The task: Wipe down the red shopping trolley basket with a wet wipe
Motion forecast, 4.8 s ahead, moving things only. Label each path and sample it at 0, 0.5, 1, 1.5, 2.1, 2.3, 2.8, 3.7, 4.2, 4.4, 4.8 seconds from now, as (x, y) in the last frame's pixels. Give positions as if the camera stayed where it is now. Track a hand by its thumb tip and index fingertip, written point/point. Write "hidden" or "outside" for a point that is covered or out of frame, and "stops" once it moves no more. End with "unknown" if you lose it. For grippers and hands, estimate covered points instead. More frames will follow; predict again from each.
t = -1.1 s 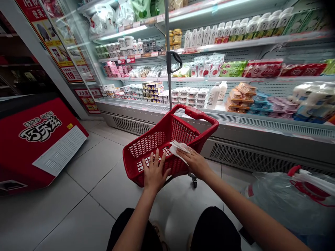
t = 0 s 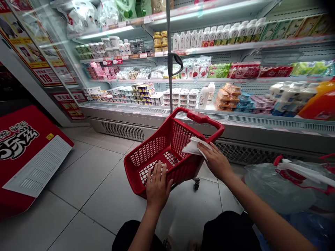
red shopping trolley: (170, 153) (173, 150) (174, 151) (175, 152) (180, 154) (181, 153) (183, 155) (185, 152) stops
white wet wipe: (195, 146) (199, 145) (185, 159) (200, 145) (204, 147) (191, 159) (218, 146) (177, 169) (206, 149) (180, 169) (205, 147)
left hand: (169, 178)/(166, 164) (178, 175)/(174, 163) (178, 176)/(175, 164) (178, 178)/(176, 166) (177, 180)/(176, 165) (178, 178)/(176, 163) (176, 179)/(176, 164) (168, 178)/(164, 165) (170, 178)/(167, 164) (174, 179)/(170, 164) (172, 182)/(166, 164)
right hand: (207, 154)/(198, 142) (204, 158)/(196, 147) (191, 171)/(178, 161) (199, 155)/(193, 148) (207, 157)/(201, 149) (196, 170)/(185, 161) (221, 159)/(210, 147) (185, 182)/(173, 173) (210, 161)/(202, 149) (189, 181)/(177, 172) (213, 159)/(201, 148)

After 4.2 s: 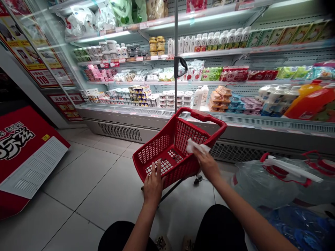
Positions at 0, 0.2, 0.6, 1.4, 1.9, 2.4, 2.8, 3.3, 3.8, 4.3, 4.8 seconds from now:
red shopping trolley: (176, 150) (177, 148) (177, 149) (173, 147) (173, 147) (178, 146) (173, 150) (165, 150) (158, 151) (150, 150) (148, 154)
white wet wipe: (196, 147) (172, 166) (196, 145) (185, 152) (186, 164) (178, 168) (194, 171) (183, 175) (188, 163) (178, 171) (175, 167)
left hand: (163, 175)/(160, 162) (167, 176)/(162, 161) (165, 178)/(159, 161) (168, 182)/(164, 163) (171, 179)/(170, 161) (174, 180)/(173, 167) (165, 186)/(166, 173) (162, 186)/(165, 174) (166, 188)/(169, 175) (164, 185)/(165, 167) (169, 177)/(165, 158)
right hand: (201, 158)/(192, 147) (181, 177)/(169, 168) (204, 156)/(192, 146) (194, 163)/(181, 154) (195, 178)/(182, 170) (186, 187)/(174, 174) (207, 186)/(195, 176) (193, 196)/(180, 180) (192, 176)/(185, 165) (185, 184)/(176, 174) (180, 180)/(173, 169)

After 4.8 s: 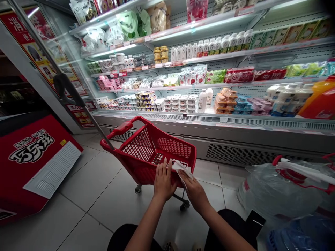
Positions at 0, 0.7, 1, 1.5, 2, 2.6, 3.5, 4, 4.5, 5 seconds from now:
red shopping trolley: (154, 157) (156, 159) (159, 158) (160, 158) (160, 157) (158, 158) (161, 155) (157, 154) (153, 150) (152, 149)
white wet wipe: (181, 169) (176, 161) (191, 154) (167, 159) (181, 153) (200, 151) (191, 162) (182, 180) (175, 179) (176, 176)
left hand: (175, 180)/(171, 161) (175, 176)/(172, 159) (163, 167)/(159, 154) (165, 169)/(162, 156) (167, 171)/(164, 158) (166, 174)/(164, 161) (164, 167)/(159, 155) (168, 171)/(159, 159) (175, 180)/(164, 164) (174, 182)/(168, 165)
right hand: (187, 183)/(179, 171) (183, 176)/(173, 163) (196, 166)/(189, 155) (173, 171)/(163, 160) (186, 167)/(178, 157) (202, 162)/(197, 154) (199, 174)/(189, 164) (196, 194)/(181, 185) (184, 190)/(173, 185) (184, 188)/(171, 180)

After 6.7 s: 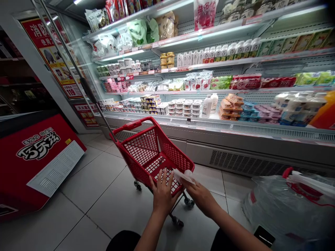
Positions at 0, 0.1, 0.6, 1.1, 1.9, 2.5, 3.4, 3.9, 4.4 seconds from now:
red shopping trolley: (155, 155) (155, 156) (155, 157) (151, 158) (153, 158) (157, 159) (165, 162) (168, 161) (168, 161)
white wet wipe: (183, 176) (181, 180) (182, 177) (189, 166) (178, 181) (188, 172) (176, 164) (194, 160) (202, 163)
left hand: (178, 189)/(173, 172) (178, 189)/(173, 173) (177, 190)/(172, 172) (179, 189)/(174, 172) (169, 184)/(169, 167) (174, 180)/(171, 164) (174, 177)/(172, 161) (177, 178)/(175, 161) (177, 178)/(176, 162)
right hand: (193, 190)/(181, 179) (191, 196)/(176, 187) (193, 192)/(180, 183) (197, 182)/(190, 170) (188, 196)/(177, 182) (196, 187)/(188, 174) (178, 178)/(173, 165) (193, 174)/(191, 162) (208, 179)/(203, 166)

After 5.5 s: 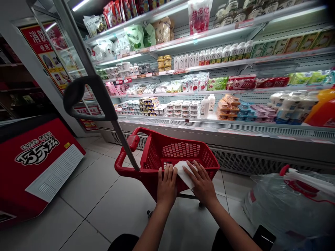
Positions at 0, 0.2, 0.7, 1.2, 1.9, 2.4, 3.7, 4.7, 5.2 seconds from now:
red shopping trolley: (169, 164) (169, 164) (170, 163) (170, 164) (171, 163) (170, 162) (166, 159) (164, 161) (163, 159)
white wet wipe: (184, 172) (185, 171) (184, 170) (181, 168) (150, 161) (170, 167) (198, 167) (204, 168) (192, 173)
left hand: (176, 181)/(177, 168) (176, 182)/(177, 166) (164, 177)/(163, 164) (156, 177)/(155, 164) (147, 175)/(146, 159) (152, 176)/(152, 159) (164, 177)/(164, 162) (164, 181)/(166, 166) (160, 178)/(162, 165)
right hand: (195, 180)/(185, 166) (194, 178)/(181, 169) (192, 181)/(183, 165) (193, 184)/(180, 169) (155, 177)/(146, 163) (177, 178)/(167, 162) (210, 180)/(201, 166) (211, 182)/(203, 167) (202, 181)/(190, 169)

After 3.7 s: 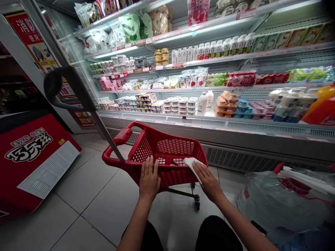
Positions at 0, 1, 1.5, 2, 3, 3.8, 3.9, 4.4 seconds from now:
red shopping trolley: (160, 157) (157, 159) (157, 157) (159, 154) (161, 150) (160, 150) (160, 150) (157, 152)
white wet wipe: (192, 165) (198, 166) (186, 172) (178, 173) (194, 165) (190, 167) (185, 172) (180, 168)
left hand: (157, 176)/(158, 160) (157, 179)/(159, 164) (152, 176)/(155, 164) (171, 175)/(172, 162) (178, 175)/(177, 163) (176, 176)/(165, 160) (172, 177)/(164, 160) (155, 178)/(155, 165)
right hand: (204, 178)/(194, 165) (204, 180)/(197, 165) (195, 180)/(183, 167) (192, 187)/(179, 173) (203, 176)/(191, 165) (199, 178)/(187, 168) (194, 185)/(182, 174) (191, 181)/(179, 175)

